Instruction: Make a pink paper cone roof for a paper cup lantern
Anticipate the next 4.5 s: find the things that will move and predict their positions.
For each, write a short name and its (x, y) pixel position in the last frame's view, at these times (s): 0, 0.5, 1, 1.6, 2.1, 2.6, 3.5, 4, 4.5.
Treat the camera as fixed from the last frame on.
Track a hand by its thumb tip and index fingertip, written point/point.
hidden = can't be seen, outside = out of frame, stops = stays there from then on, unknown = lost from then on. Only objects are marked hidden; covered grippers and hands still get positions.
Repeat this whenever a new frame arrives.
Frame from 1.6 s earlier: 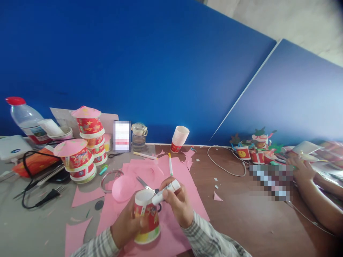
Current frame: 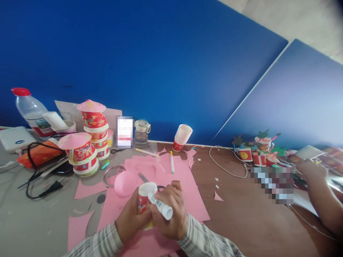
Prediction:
red patterned paper cup lantern: (146, 203) (145, 201) (145, 204) (146, 203) (144, 200) (144, 199) (150, 211) (150, 207) (146, 202)
white glue stick: (161, 206) (160, 205) (164, 198) (165, 197) (160, 204) (163, 201) (167, 180) (174, 192) (158, 216)
left hand: (157, 210)/(152, 191) (157, 208)/(151, 187) (155, 210)/(151, 188) (156, 208)/(148, 186) (155, 206)/(147, 187) (155, 206)/(146, 188) (153, 220)/(153, 197) (157, 214)/(155, 194) (153, 208)/(151, 198)
right hand: (153, 204)/(152, 199) (152, 205)/(151, 199) (158, 198)/(157, 192) (157, 198)/(157, 194) (154, 201)/(155, 196) (155, 201)/(155, 196) (167, 176)/(164, 178) (168, 192)/(166, 189) (151, 215)/(150, 211)

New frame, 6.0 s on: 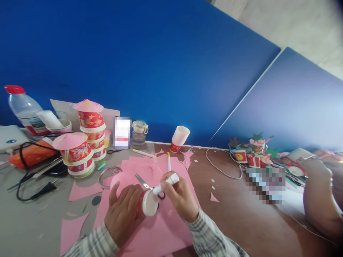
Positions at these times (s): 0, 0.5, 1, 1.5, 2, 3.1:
red patterned paper cup lantern: (146, 203) (145, 203) (140, 198) (144, 201) (142, 203) (145, 207)
white glue stick: (166, 183) (165, 184) (163, 192) (159, 185) (159, 198) (168, 189)
left hand: (141, 205)/(145, 190) (144, 207)/(143, 190) (145, 205)/(139, 188) (150, 211)/(144, 192) (151, 212)/(144, 192) (152, 222)/(148, 194)
right hand: (162, 183)/(161, 185) (159, 185)/(160, 186) (157, 192)/(159, 195) (155, 186)/(154, 183) (154, 200)/(152, 200) (164, 190)/(164, 189)

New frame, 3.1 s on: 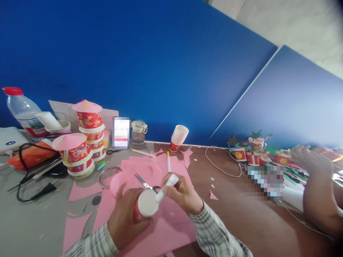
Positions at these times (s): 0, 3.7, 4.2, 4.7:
red patterned paper cup lantern: (145, 206) (143, 207) (139, 205) (139, 211)
white glue stick: (167, 188) (151, 146) stops
pink paper cone: (121, 183) (123, 166) (137, 191) (142, 198)
left hand: (152, 220)/(147, 193) (151, 217)/(147, 195) (148, 208)/(140, 183) (150, 211)/(142, 184)
right hand: (164, 189)/(163, 188) (135, 159)/(131, 161) (157, 194)/(147, 192) (157, 196)/(150, 177)

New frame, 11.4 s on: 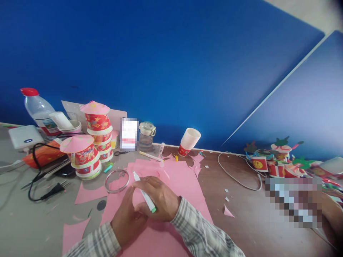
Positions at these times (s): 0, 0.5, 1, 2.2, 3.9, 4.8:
pink paper cone: (138, 199) (147, 198) (146, 198) (146, 198) hidden (145, 198)
white marker with green end: (145, 193) (181, 182) (173, 210) stops
right hand: (135, 207)/(131, 185) (176, 186)/(166, 174) (166, 206)/(160, 202) stops

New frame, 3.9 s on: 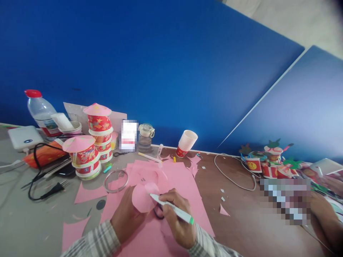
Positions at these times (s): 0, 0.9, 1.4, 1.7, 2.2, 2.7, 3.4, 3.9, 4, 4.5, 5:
white marker with green end: (172, 208) (171, 208) (172, 216) (170, 219) (168, 219) (173, 222) (175, 221) (172, 225) (171, 227) (166, 226) (167, 230)
right hand: (164, 205)/(158, 202) (163, 204)/(158, 201) (163, 212)/(158, 207) (161, 216)/(157, 212) (158, 217)/(154, 212) (163, 220)/(157, 215) (165, 218)/(160, 213) (162, 224)/(157, 218) (162, 225)/(156, 218) (156, 222)/(151, 215) (157, 227)/(153, 219)

